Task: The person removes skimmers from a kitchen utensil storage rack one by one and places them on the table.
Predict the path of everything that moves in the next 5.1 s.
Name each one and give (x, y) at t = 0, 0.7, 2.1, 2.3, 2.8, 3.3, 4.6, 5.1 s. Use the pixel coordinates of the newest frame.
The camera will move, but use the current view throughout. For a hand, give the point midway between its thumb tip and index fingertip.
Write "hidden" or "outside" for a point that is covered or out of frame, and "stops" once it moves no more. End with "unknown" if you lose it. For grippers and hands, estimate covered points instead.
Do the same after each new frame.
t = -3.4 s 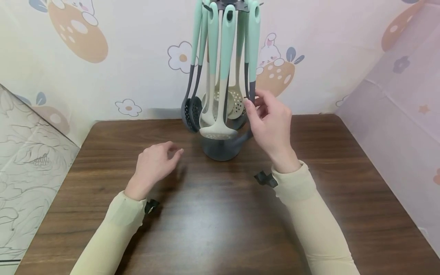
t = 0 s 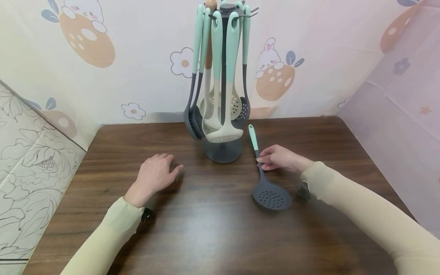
dark gray skimmer with mint handle: (261, 171) (261, 171) (262, 173) (262, 173) (266, 181) (264, 177) (263, 171) (263, 171)
dark gray skimmer with mint handle: (192, 86) (192, 86) (192, 86) (193, 85) (191, 84) (182, 81) (159, 146) (165, 159)
left hand: (183, 164) (185, 163) (196, 100) (199, 96) (198, 95) (190, 94) (166, 150) (172, 161)
right hand: (266, 161) (268, 165) (258, 145) (255, 147) (254, 165) (261, 164) (269, 171) (271, 168)

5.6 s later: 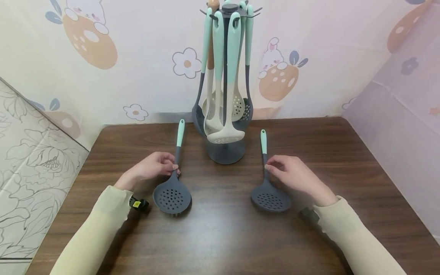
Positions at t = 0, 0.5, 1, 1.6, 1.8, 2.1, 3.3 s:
left hand: (181, 166) (185, 170) (184, 170) (183, 175) (181, 177) (183, 176) (181, 158)
right hand: (274, 169) (274, 169) (271, 157) (248, 112) (241, 102) (234, 101) (236, 103)

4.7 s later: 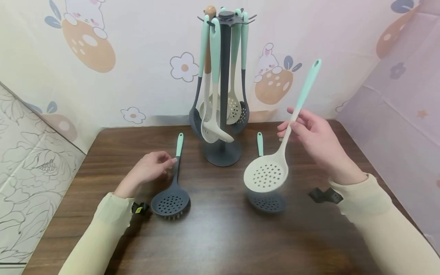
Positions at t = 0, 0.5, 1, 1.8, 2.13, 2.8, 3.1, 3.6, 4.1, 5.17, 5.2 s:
cream skimmer with mint handle: (289, 130) (289, 156) (292, 162) (294, 168) (291, 171) stops
left hand: (180, 163) (180, 163) (179, 163) (180, 164) (180, 164) (180, 164) (180, 165) (180, 163) (182, 146) (215, 111) (216, 111)
right hand: (294, 115) (293, 142) (294, 146) (298, 154) (294, 158) (289, 162) (289, 162) (291, 162) (295, 159) stops

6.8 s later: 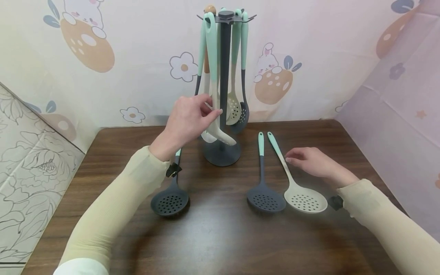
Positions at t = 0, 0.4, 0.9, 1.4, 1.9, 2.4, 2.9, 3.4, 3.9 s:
cream skimmer with mint handle: (214, 88) (213, 88) (211, 88) (205, 90) (191, 91) (174, 112) (167, 140) (183, 162) (193, 169)
left hand: (224, 111) (221, 112) (220, 110) (212, 109) (201, 108) (187, 118) (177, 140) (189, 162) (199, 170)

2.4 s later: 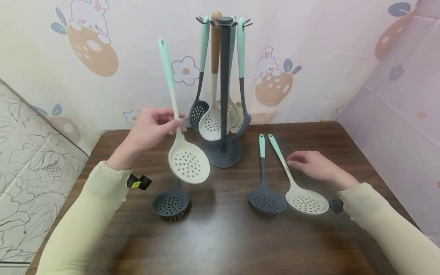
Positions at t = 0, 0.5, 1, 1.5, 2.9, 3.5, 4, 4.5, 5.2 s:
cream skimmer with mint handle: (176, 115) (169, 141) (185, 163) (195, 171) (198, 174) stops
left hand: (189, 120) (178, 142) (190, 164) (200, 171) (204, 174) (204, 175) (201, 170) (182, 156) (176, 154)
right hand: (296, 163) (297, 164) (297, 164) (298, 165) (296, 165) (296, 165) (294, 159) (293, 140) (265, 93)

